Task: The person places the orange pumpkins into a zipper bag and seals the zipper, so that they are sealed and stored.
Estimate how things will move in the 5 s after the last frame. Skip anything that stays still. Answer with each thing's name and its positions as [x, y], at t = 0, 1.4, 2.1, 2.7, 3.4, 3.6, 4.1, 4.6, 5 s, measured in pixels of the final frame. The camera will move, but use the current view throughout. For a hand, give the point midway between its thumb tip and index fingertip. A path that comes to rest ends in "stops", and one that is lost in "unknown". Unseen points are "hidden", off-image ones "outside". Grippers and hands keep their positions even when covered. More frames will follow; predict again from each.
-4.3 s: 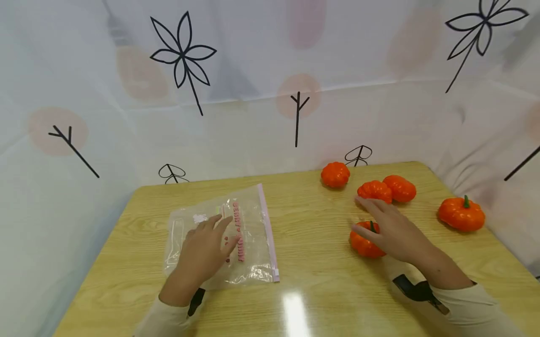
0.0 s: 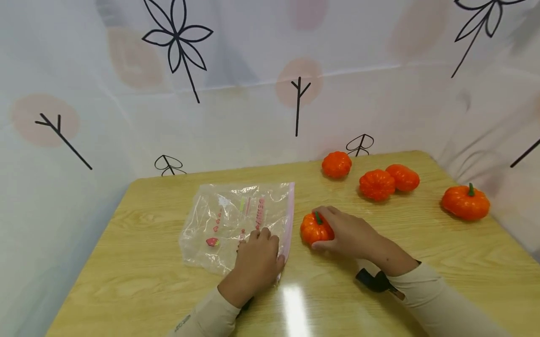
clear plastic zipper bag with pink zipper: [238, 227] [240, 225] [242, 224] [244, 231] [249, 229] [248, 229] [249, 229] [252, 232] [254, 231]
small orange pumpkin: [317, 229] [307, 221] [307, 222] [308, 223] [308, 225] [307, 226] [304, 228] [302, 223] [298, 225]
left hand: [286, 255] [287, 251] [289, 245] [295, 249] [296, 246] [298, 245] [300, 244] [306, 249] [308, 249]
right hand: [321, 231] [313, 222] [312, 223] [312, 223] [315, 226] stops

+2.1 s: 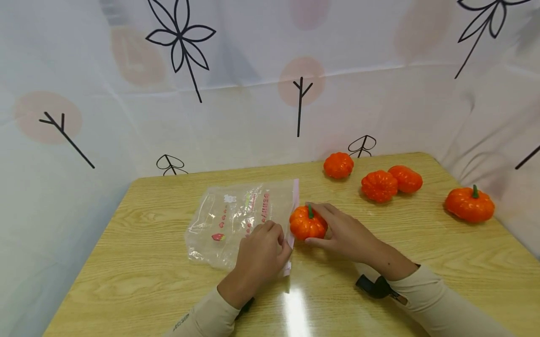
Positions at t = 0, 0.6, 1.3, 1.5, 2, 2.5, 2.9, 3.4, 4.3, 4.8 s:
clear plastic zipper bag with pink zipper: [243, 224] [245, 231] [249, 229] [249, 229] [250, 228] [253, 232] [255, 231] [255, 233] [250, 232] [250, 231]
small orange pumpkin: [308, 223] [309, 224] [309, 226] [308, 227] [305, 228] [303, 223] [299, 225] [291, 223] [277, 221] [277, 221]
left hand: [290, 245] [296, 249] [298, 247] [299, 245] [301, 244] [307, 249] [309, 249] [311, 251] [305, 249] [304, 250]
right hand: [314, 224] [314, 224] [316, 227] [314, 229] [311, 230] [311, 226] [313, 228] [313, 229] [313, 226] [328, 191]

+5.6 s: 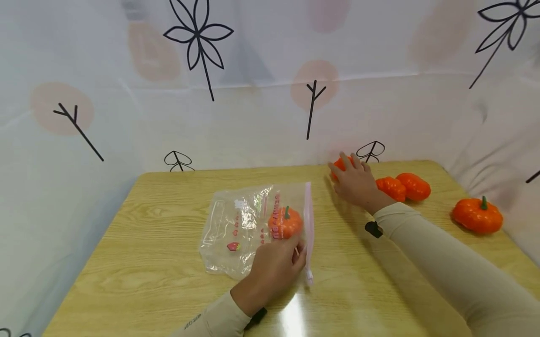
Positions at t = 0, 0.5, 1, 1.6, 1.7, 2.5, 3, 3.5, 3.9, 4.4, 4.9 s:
small orange pumpkin: [344, 168] [345, 170] [349, 174] [348, 176] [347, 178] [340, 198] [329, 213] [325, 218] [324, 220] [318, 226] [314, 228]
left hand: [310, 254] [309, 254] [310, 256] [311, 256] [312, 256] [310, 255] [309, 256] [312, 255] [316, 257] [318, 260] [321, 263]
right hand: [341, 174] [340, 171] [347, 176] [348, 175] [347, 177] [346, 197] [337, 211] [334, 215] [330, 217] [326, 225] [323, 228]

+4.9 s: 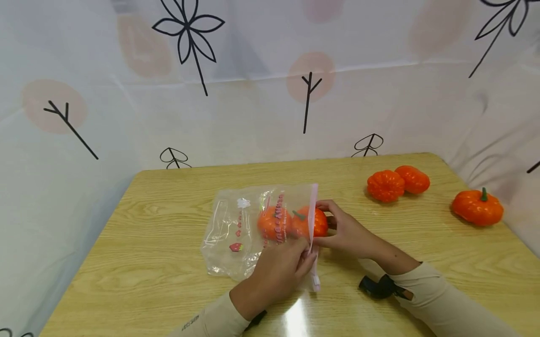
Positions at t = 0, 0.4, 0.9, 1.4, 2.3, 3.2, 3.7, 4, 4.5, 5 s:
small orange pumpkin: [310, 224] [308, 224] [307, 222] [303, 222] [297, 225] [284, 230] stops
right hand: [320, 223] [319, 223] [323, 222] [323, 224] [318, 225] [313, 234] [312, 236] [316, 231] [336, 208] [360, 191]

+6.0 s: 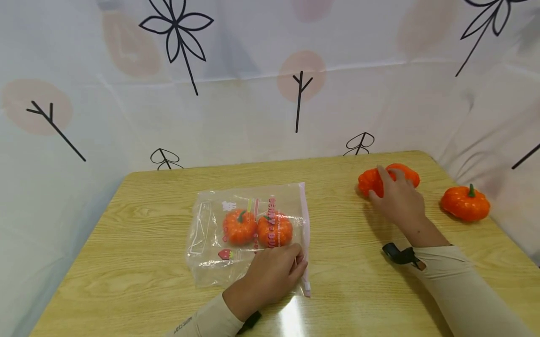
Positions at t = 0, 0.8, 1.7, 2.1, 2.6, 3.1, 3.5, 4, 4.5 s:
small orange pumpkin: [375, 184] [372, 189] [350, 197] [340, 205] [328, 212] [323, 217] [319, 219] [314, 220] [309, 222]
right hand: [383, 179] [375, 187] [353, 191] [345, 197] [333, 205] [328, 209] [324, 211] [321, 213] [318, 216]

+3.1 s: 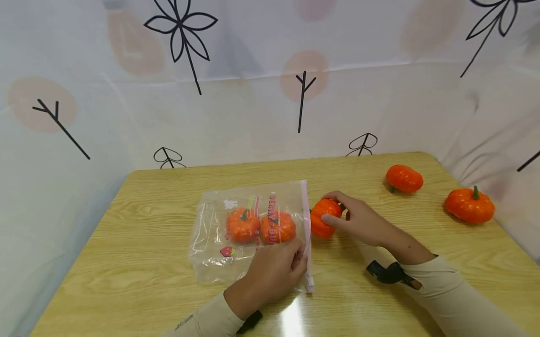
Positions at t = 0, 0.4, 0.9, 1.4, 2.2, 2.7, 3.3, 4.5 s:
small orange pumpkin: [326, 217] [321, 219] [317, 221] [311, 222] [308, 222] [305, 221] [303, 223] [300, 225]
right hand: [330, 209] [327, 211] [323, 213] [320, 216] [318, 217] [318, 219] [321, 225] [321, 232]

